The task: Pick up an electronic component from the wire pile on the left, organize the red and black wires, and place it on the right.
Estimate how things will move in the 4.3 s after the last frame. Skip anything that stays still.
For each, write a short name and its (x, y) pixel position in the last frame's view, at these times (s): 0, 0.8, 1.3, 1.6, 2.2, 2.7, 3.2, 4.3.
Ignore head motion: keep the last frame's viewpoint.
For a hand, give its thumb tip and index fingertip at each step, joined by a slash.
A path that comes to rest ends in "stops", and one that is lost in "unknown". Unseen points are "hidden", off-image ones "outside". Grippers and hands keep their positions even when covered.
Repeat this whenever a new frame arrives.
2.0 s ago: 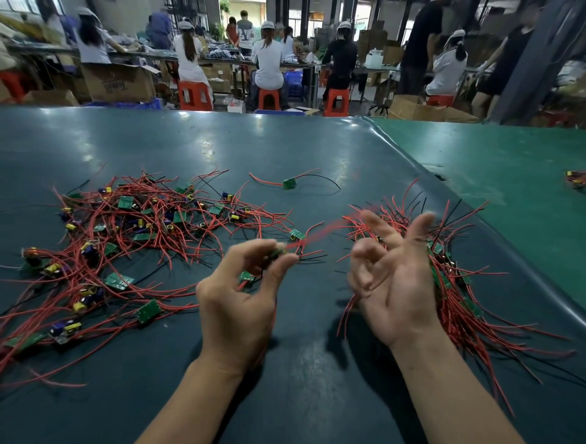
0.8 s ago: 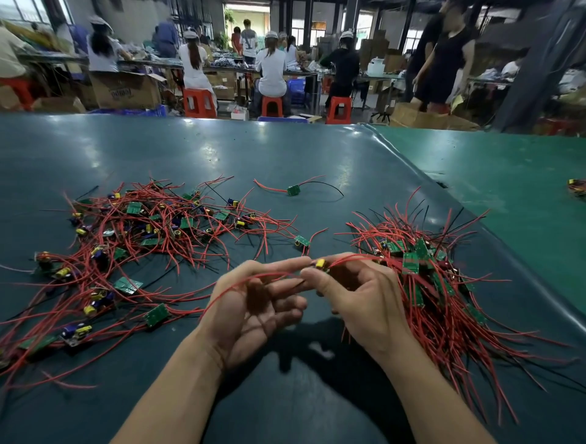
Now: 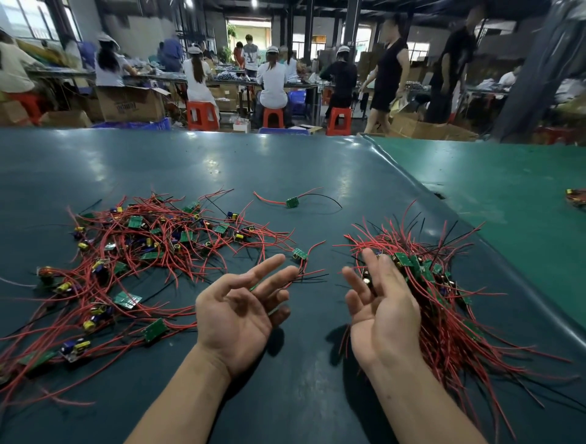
small green circuit board with red and black wires: (251, 294) (251, 294) (251, 294) (258, 296) (249, 257) (290, 285) (302, 309) (270, 277)
left hand: (255, 276)/(289, 260) (232, 279)/(231, 263) (210, 266)/(205, 262) (269, 285)/(259, 276) (256, 260)/(268, 243) (294, 275)/(311, 273) (315, 296)/(316, 299) (278, 278)/(285, 265)
right hand: (381, 256)/(372, 251) (370, 271)/(366, 272) (322, 281)/(317, 289) (321, 282)/(316, 291) (286, 303)/(289, 277) (302, 284)/(295, 271) (309, 280)/(298, 285) (293, 294)/(293, 260)

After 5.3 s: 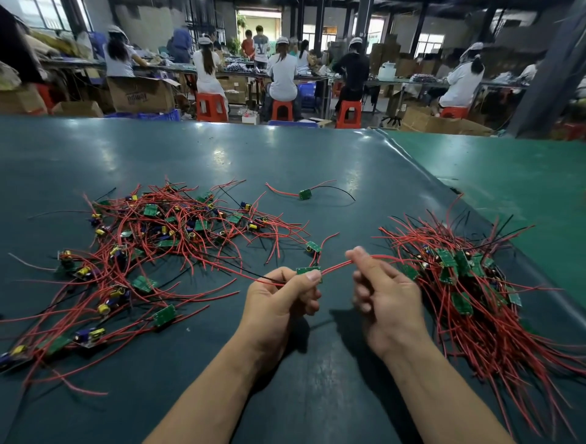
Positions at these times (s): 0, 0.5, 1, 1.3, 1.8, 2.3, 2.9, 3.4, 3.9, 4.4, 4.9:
small green circuit board with red and black wires: (309, 273) (302, 270) (310, 274) (311, 275) (316, 270) (420, 236) (447, 284) stops
small green circuit board with red and black wires: (164, 316) (164, 316) (164, 316) (164, 316) (164, 316) (164, 316) (164, 316) (179, 279) (200, 230) (310, 261) (300, 259)
small green circuit board with red and black wires: (89, 336) (89, 336) (89, 336) (89, 336) (89, 336) (89, 336) (89, 336) (89, 336) (207, 275) (341, 243) (341, 243)
left hand: (321, 279)/(304, 291) (316, 279)/(295, 293) (324, 282)/(304, 296) (324, 283)/(308, 296) (327, 275)/(319, 283) (306, 262)/(326, 266) (279, 270)/(282, 275) (177, 313)/(179, 300) (219, 209)/(207, 198) (300, 267)/(296, 248) (296, 267)/(298, 249)
right hand: (352, 251)/(346, 260) (376, 248)/(365, 267) (382, 253)/(376, 245) (406, 245)/(391, 244) (313, 274)/(300, 300) (419, 234)/(392, 258) (345, 256)/(335, 283) (331, 261)/(324, 288) (336, 259)/(328, 292) (335, 261)/(323, 268) (338, 265)/(336, 258)

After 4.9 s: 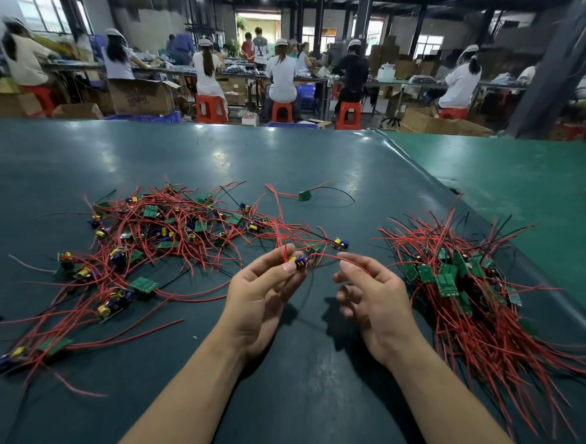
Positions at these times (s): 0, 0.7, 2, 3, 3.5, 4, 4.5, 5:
small green circuit board with red and black wires: (299, 261) (320, 275) (305, 259) (241, 250) (314, 303) (319, 322) (307, 324) (390, 243)
left hand: (295, 269)/(298, 250) (317, 288)/(310, 278) (292, 263)/(299, 256) (235, 236)/(237, 235) (323, 282)/(329, 294) (340, 309)/(325, 316) (329, 306)/(319, 319) (385, 222)/(377, 223)
right hand: (337, 267)/(335, 259) (328, 268)/(329, 268) (350, 252)/(354, 247) (295, 350)/(307, 379) (327, 280)/(309, 281) (364, 251)/(355, 259) (414, 244)/(404, 247) (328, 279)/(332, 296)

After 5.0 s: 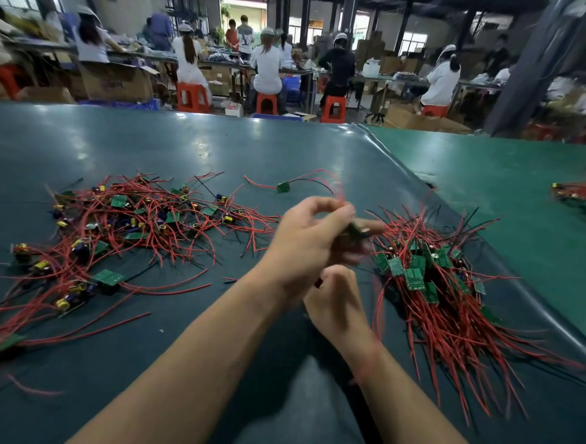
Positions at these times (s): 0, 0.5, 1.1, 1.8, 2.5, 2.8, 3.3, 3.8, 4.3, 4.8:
small green circuit board with red and black wires: hidden hidden (302, 245) (305, 256) (266, 250) (264, 254) (252, 245) (228, 260) (293, 278) (286, 298)
left hand: (354, 212)/(346, 213) (340, 212)/(326, 205) (282, 247)/(287, 240) (286, 255)/(276, 255) (276, 256)/(273, 242) (275, 261)/(271, 245) (262, 249)/(255, 232) (232, 228)/(232, 243) (300, 275)/(300, 280) (301, 287)/(285, 293)
right hand: (301, 270)/(305, 287) (298, 267)/(300, 287) (307, 261)/(306, 244) (317, 245)/(312, 242) (353, 235)/(340, 242) (298, 253)/(287, 267) (342, 242)/(335, 250) (310, 252)/(305, 261) (295, 260)/(285, 266) (305, 255)/(296, 261)

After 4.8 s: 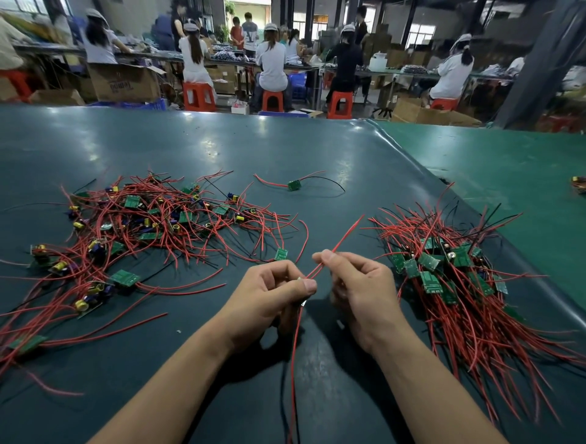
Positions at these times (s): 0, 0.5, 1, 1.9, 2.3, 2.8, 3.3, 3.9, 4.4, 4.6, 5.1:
small green circuit board with red and black wires: (303, 298) (296, 309) (269, 285) (449, 245) hidden hidden hidden hidden hidden hidden hidden
small green circuit board with red and black wires: (281, 255) (281, 255) (281, 255) (281, 255) (281, 255) (269, 241) (293, 252) (303, 265) (306, 265) (300, 261) (296, 257)
left hand: (320, 287)/(303, 293) (315, 298)/(298, 302) (288, 279)/(280, 280) (274, 252)/(282, 252) (259, 257)/(250, 238) (277, 247)/(273, 229) (293, 262)/(293, 243) (317, 280)/(301, 268) (314, 282)/(304, 266) (309, 276)/(302, 263) (306, 269)/(298, 252)
right hand: (322, 254)/(313, 260) (360, 246)/(351, 249) (383, 243)/(371, 247) (434, 225)/(411, 228) (369, 243)/(353, 249) (326, 257)/(316, 268) (298, 272)/(294, 261) (312, 259)/(305, 265) (316, 257)/(306, 261) (330, 246)/(320, 253) (379, 234)/(369, 240)

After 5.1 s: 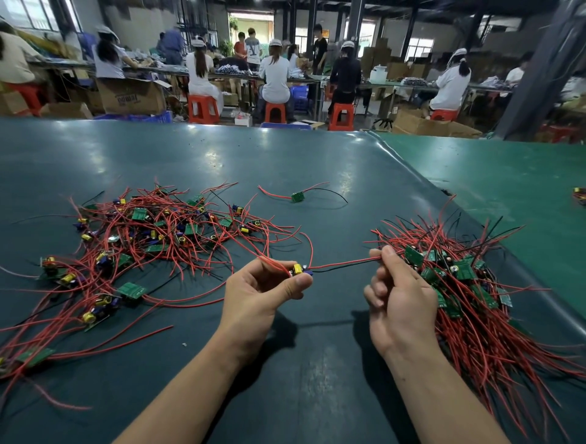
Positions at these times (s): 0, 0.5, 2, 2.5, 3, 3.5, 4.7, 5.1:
small green circuit board with red and black wires: (300, 270) (307, 276) (310, 283) (305, 274) (287, 273) (299, 308) (298, 322) (302, 290)
left hand: (311, 282)/(302, 266) (314, 290)/(304, 276) (314, 286)/(308, 281) (309, 277)/(303, 272) (280, 262)/(294, 262) (311, 287)/(324, 308) (316, 307)/(323, 326) (305, 279)/(310, 263)
right hand: (383, 247)/(373, 254) (338, 256)/(323, 270) (372, 249)/(360, 263) (358, 258)/(347, 269) (353, 261)/(343, 274) (314, 283)/(305, 286) (374, 247)/(371, 254) (309, 286)/(307, 288)

